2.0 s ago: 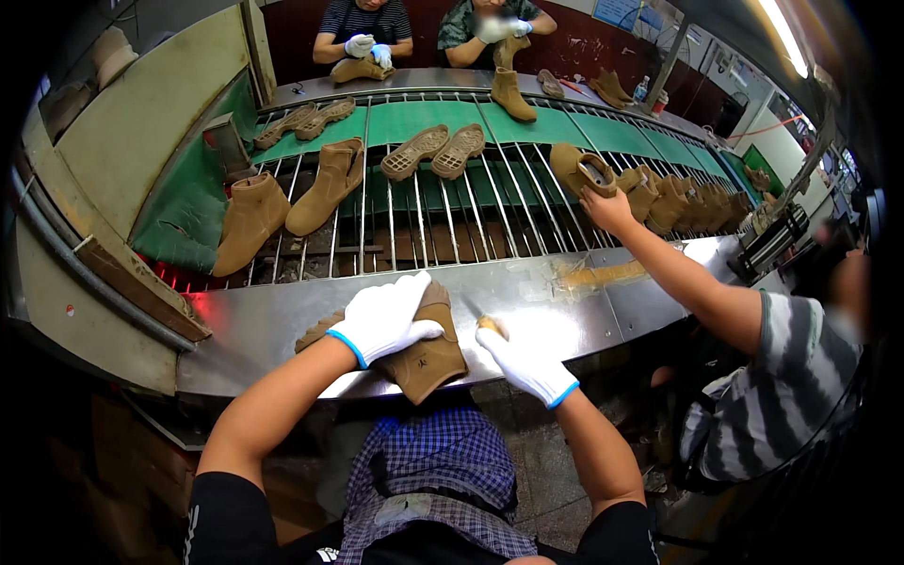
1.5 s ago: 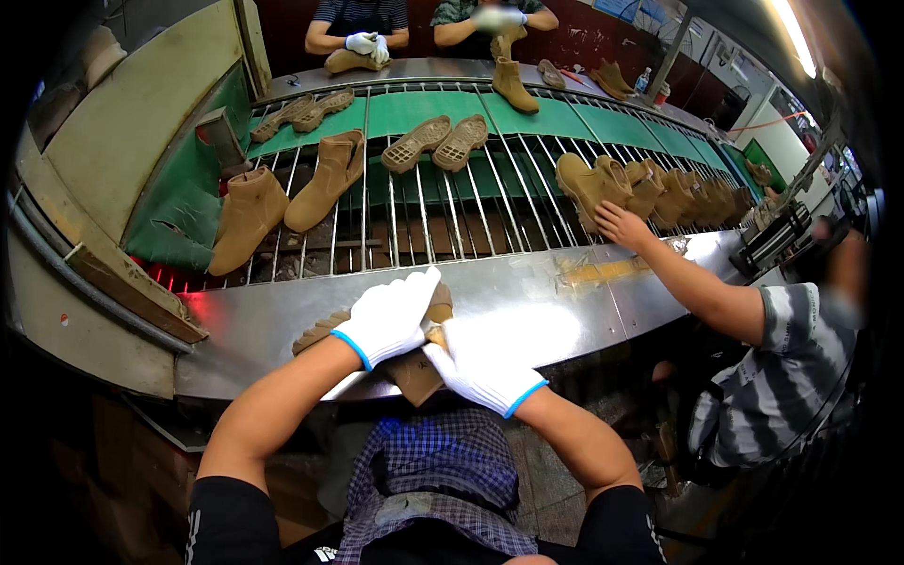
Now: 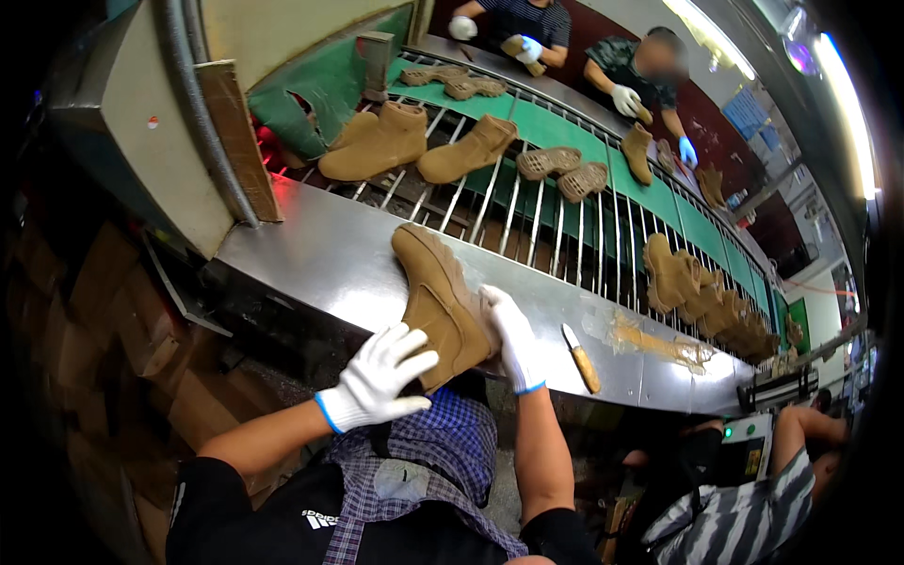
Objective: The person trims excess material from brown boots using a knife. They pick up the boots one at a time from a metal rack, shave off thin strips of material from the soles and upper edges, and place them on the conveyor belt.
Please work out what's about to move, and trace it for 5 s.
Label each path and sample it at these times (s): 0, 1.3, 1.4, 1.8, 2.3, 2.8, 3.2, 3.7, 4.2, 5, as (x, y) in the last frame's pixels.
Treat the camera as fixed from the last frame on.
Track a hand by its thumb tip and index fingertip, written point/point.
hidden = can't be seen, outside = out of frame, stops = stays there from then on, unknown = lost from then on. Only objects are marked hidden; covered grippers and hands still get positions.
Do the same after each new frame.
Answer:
brown suede boot with sole: (444, 308) (396, 403) (408, 405) (425, 397) (422, 391) (407, 412) (591, 313) (620, 245) (604, 187) (604, 187)
brown rubber sole: (582, 181) (582, 181) (582, 181) (582, 181) (582, 181) (582, 181) (582, 181) (582, 181) (590, 178) (562, 170)
left hand: (430, 406)/(433, 356) (433, 302)/(438, 317) (450, 308)/(454, 324) (462, 313)/(467, 331) (457, 309)/(464, 329) (444, 309)/(457, 313) (384, 271)/(386, 258) (365, 279)/(366, 266) (361, 285)/(364, 275) (360, 282)/(361, 273)
right hand: (485, 313)/(485, 292) (426, 443)/(429, 398) (441, 424)/(449, 391) (461, 351)/(465, 380) (467, 355)/(466, 386) (431, 426)/(436, 387) (626, 312)/(592, 298) (616, 241)/(640, 218) (535, 196)/(561, 170) (557, 191)/(566, 182)

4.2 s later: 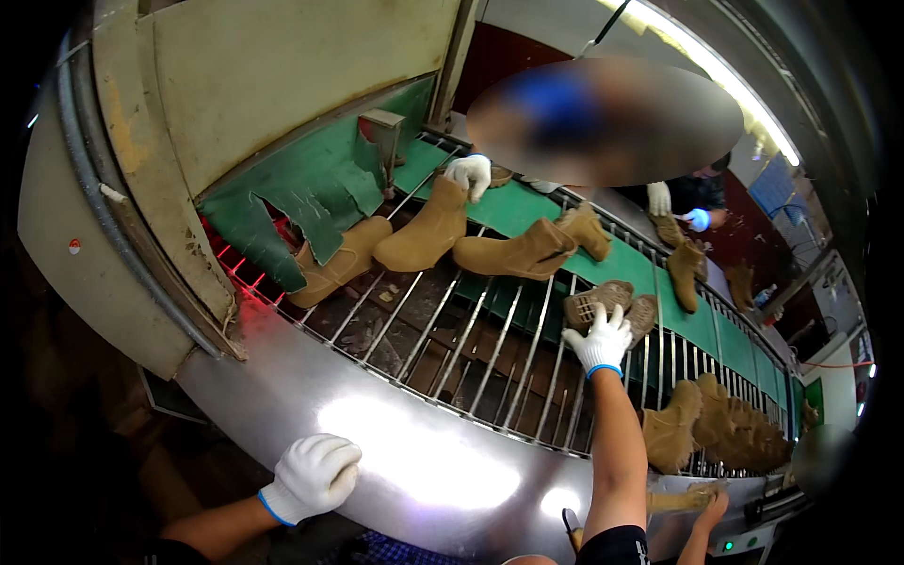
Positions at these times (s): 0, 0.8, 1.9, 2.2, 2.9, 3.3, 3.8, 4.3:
brown rubber sole: (596, 302) (596, 311) (335, 397) (307, 421) stops
brown rubber sole: (636, 319) (609, 319) (453, 457) (444, 450) stops
brown suede boot upper with zipper: (516, 253) (516, 253) (516, 253) (516, 253) (513, 234) (518, 252) (518, 306) (531, 327)
left hand: (351, 466)/(355, 456) (349, 461)/(352, 453) (321, 479)/(318, 451) (410, 405)/(419, 356) (469, 269)/(481, 209) (470, 278)/(490, 230) (471, 303)/(513, 275) (490, 306)/(523, 290)
right hand: (569, 335)/(602, 304) (598, 340)/(609, 329) (485, 439)/(508, 418) (481, 398)/(489, 386) (463, 408)/(471, 393) (463, 403)/(470, 389) (541, 385)/(588, 386) (532, 339)/(558, 330)

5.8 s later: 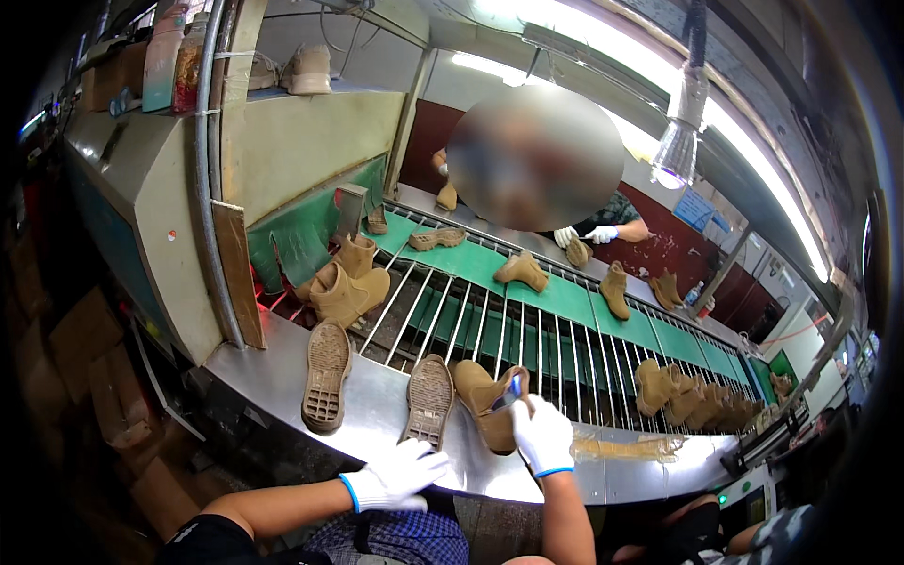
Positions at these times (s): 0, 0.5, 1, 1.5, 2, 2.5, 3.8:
brown rubber sole: (427, 405) (398, 408) (398, 408) (398, 408) (417, 431) (423, 513) (400, 517)
brown suede boot upper with zipper: (489, 403) (470, 477) (457, 515) (448, 541) (455, 540) (453, 554) (439, 543)
left hand: (429, 503)/(444, 470) (432, 473)/(440, 446) (493, 479)/(501, 448) (452, 437)/(463, 414) (435, 366)/(444, 374) (436, 496)/(453, 472) (423, 538)/(442, 482)
right hand: (518, 404)/(522, 406) (472, 531)/(493, 517) (494, 527)/(489, 519) (464, 550)/(450, 540) (494, 523)/(447, 518) (489, 534)/(436, 526) (458, 531)/(415, 525)

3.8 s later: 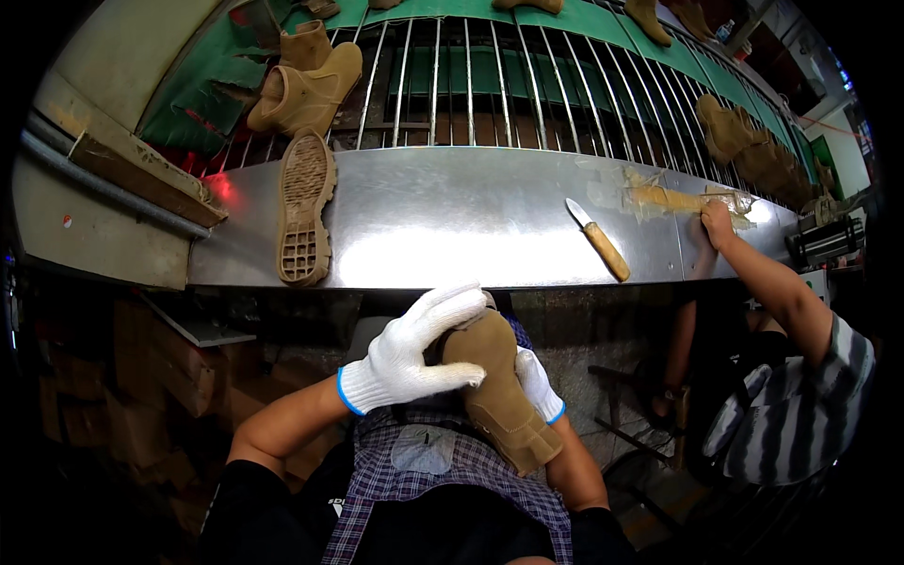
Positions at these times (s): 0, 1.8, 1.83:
brown rubber sole: (449, 346) (495, 314) (495, 314)
brown suede boot upper with zipper: (497, 388) (460, 381) (444, 390)
left hand: (477, 383)/(478, 297) (460, 315)/(472, 243) (465, 315)/(476, 240)
right hand: (521, 345)/(473, 344) (508, 311)/(498, 290) (511, 304)/(502, 275)

